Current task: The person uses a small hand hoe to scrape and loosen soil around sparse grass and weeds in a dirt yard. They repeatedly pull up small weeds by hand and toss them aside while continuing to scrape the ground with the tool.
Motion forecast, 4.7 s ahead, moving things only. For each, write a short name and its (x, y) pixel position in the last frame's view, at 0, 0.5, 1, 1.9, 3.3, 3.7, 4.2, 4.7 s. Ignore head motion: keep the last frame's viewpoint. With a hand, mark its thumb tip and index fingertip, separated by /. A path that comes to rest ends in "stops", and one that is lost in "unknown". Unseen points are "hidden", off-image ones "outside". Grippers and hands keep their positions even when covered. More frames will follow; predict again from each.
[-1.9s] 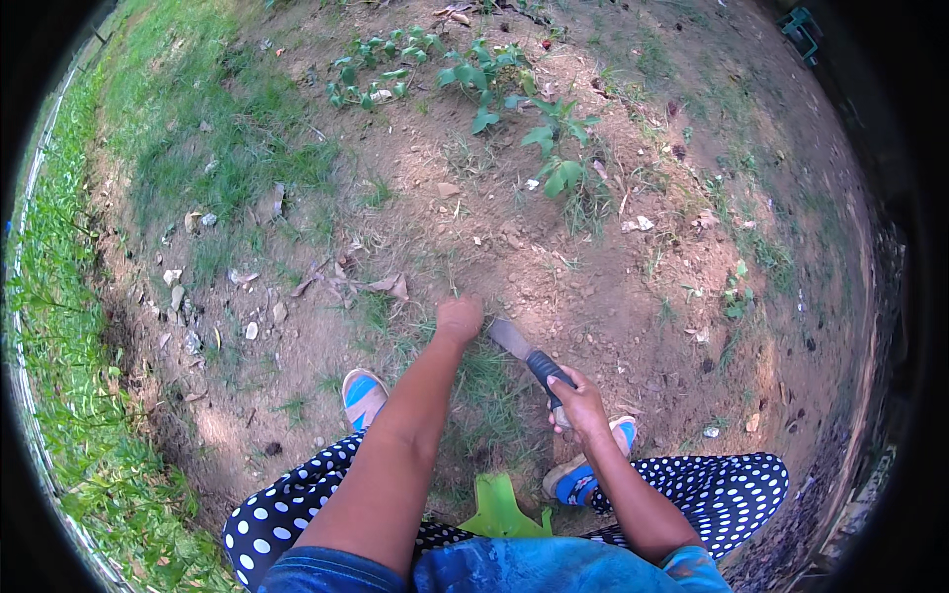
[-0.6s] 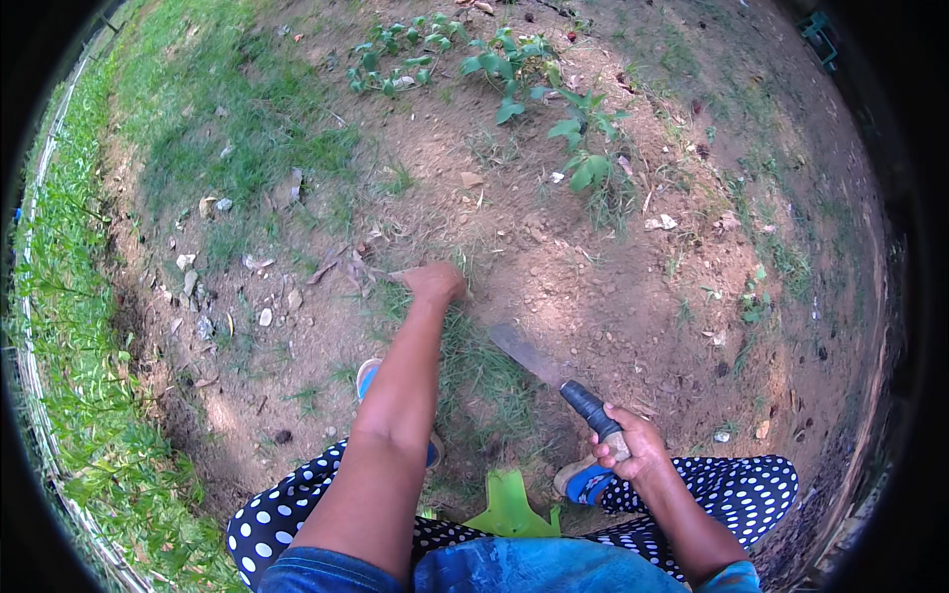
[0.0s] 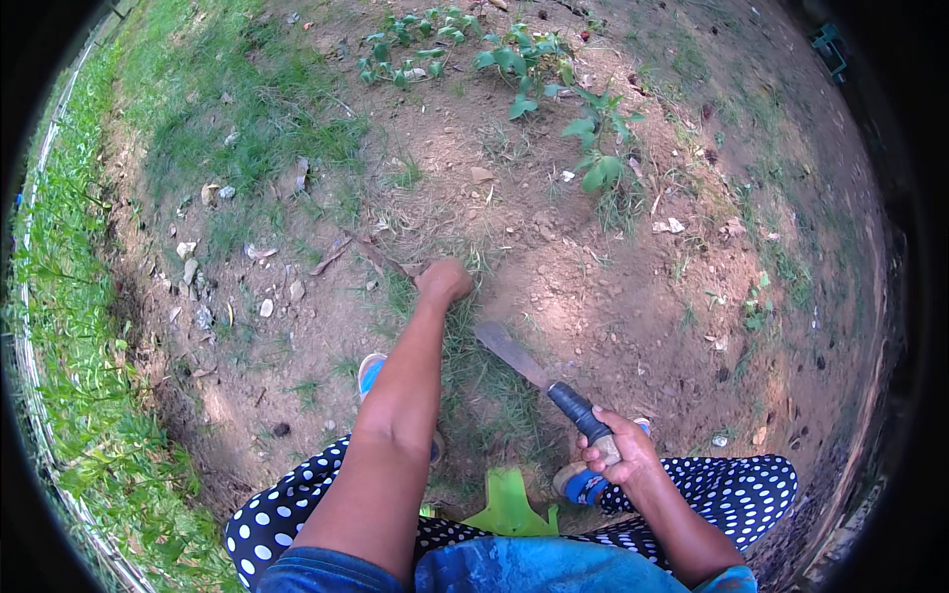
weeding blade with black-wrapped handle: (550, 387) (527, 356) (525, 350) (535, 354) (529, 347) (584, 361) (538, 327) (508, 337)
left hand: (463, 282)/(453, 277) (460, 257)/(455, 254) (480, 270)/(485, 251) (498, 290)/(495, 279) (459, 237)/(458, 236) (479, 246)/(457, 247) (460, 256)/(457, 255) (455, 255)/(456, 254)
right hand: (587, 400)/(579, 408) (567, 376)/(558, 382) (542, 378)/(542, 375) (562, 370)/(556, 379) (550, 370)/(547, 373) (617, 380)/(609, 386) (568, 356)/(565, 355) (532, 363)/(527, 368)

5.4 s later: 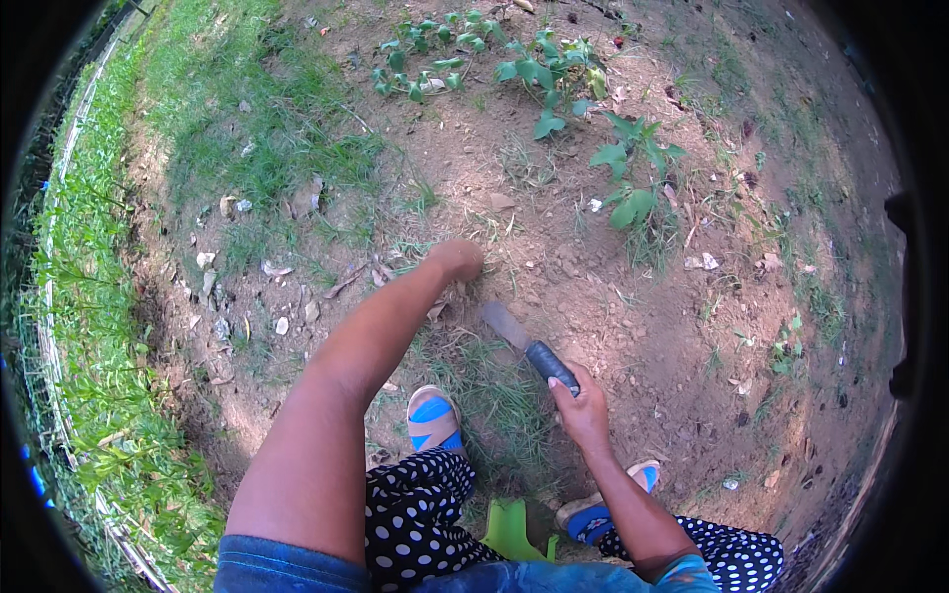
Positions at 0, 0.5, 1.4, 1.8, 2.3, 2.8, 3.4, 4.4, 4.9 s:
weeding blade with black-wrapped handle: (531, 348) (548, 344) (527, 351) (612, 348) (588, 345) (564, 303) (541, 322) (615, 318) (591, 312)
left hand: (464, 271)/(465, 271) (463, 276)/(466, 273) (469, 277)/(467, 278) (465, 276)/(467, 273) (466, 274)/(462, 273) (465, 271)/(464, 276) (470, 276)/(466, 276) (425, 228)/(432, 205) (452, 242)/(463, 223)
right hand: (556, 379)/(564, 364) (571, 364)/(570, 361) (557, 375)/(549, 378) (632, 372)/(637, 356) (617, 386)/(621, 371) (596, 329)/(595, 323) (573, 347)/(571, 341) (635, 344)/(639, 322) (627, 343)/(627, 327)

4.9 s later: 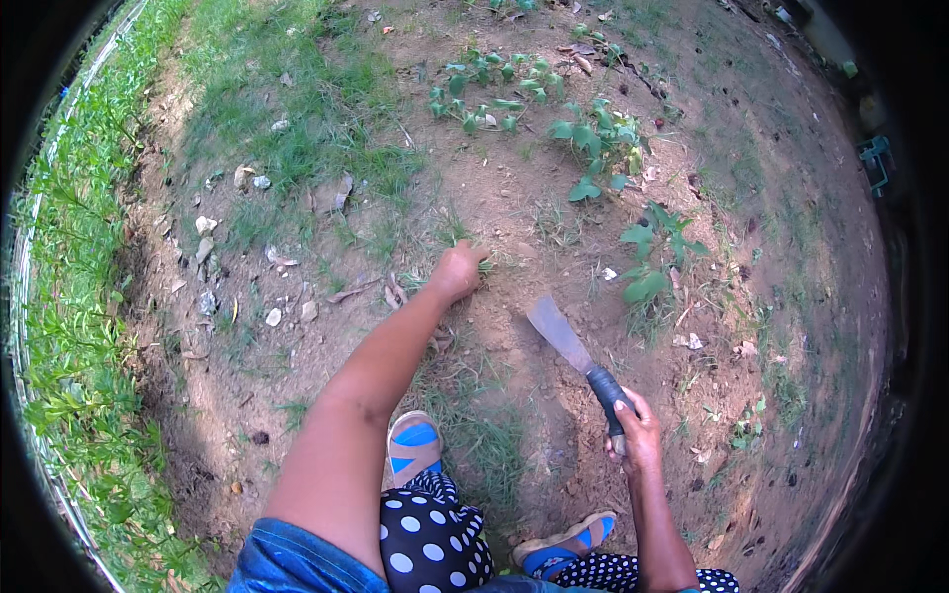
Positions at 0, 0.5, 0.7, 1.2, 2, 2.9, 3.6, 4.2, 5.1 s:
weeding blade with black-wrapped handle: (590, 371) (543, 350) (594, 363) (517, 349) (518, 342) (535, 384) (533, 376) (536, 370) (512, 369)
clump of loose grass and weeds: (417, 277) (417, 277) (417, 277) (417, 277) (407, 275) (401, 306) (401, 306) (401, 306) (428, 293)
left hand: (470, 276)/(484, 260) (465, 259)/(478, 250) (453, 253)/(466, 244) (478, 284)/(474, 273) (421, 288)/(436, 272) (479, 331)/(479, 322) (472, 320)/(463, 316) (474, 316)/(466, 312) (451, 284)/(446, 283)
right hand: (618, 404)/(619, 390) (575, 379)/(569, 373) (620, 395)/(621, 378) (540, 377)/(544, 364) (542, 371)/(547, 357) (550, 422)/(559, 402) (558, 404)/(559, 387) (556, 394)/(560, 374) (531, 396)/(540, 370)

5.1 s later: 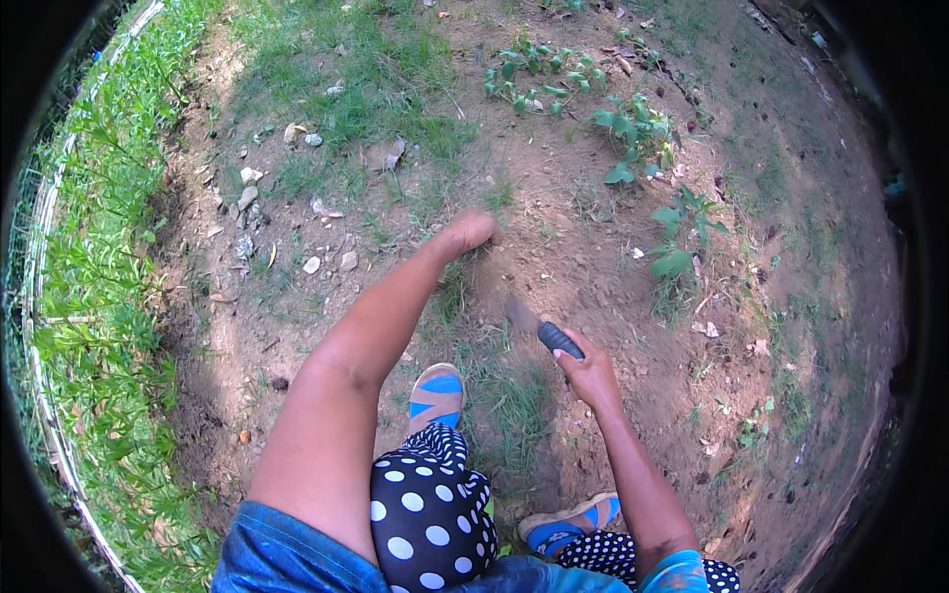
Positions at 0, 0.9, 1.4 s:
weeding blade with black-wrapped handle: (541, 329) (521, 280) (522, 245)
left hand: (491, 243)/(486, 242) (439, 153)/(445, 148) (475, 292)/(469, 280)
right hand: (558, 356)/(567, 333) (531, 267)/(547, 256) (538, 195)/(547, 201)

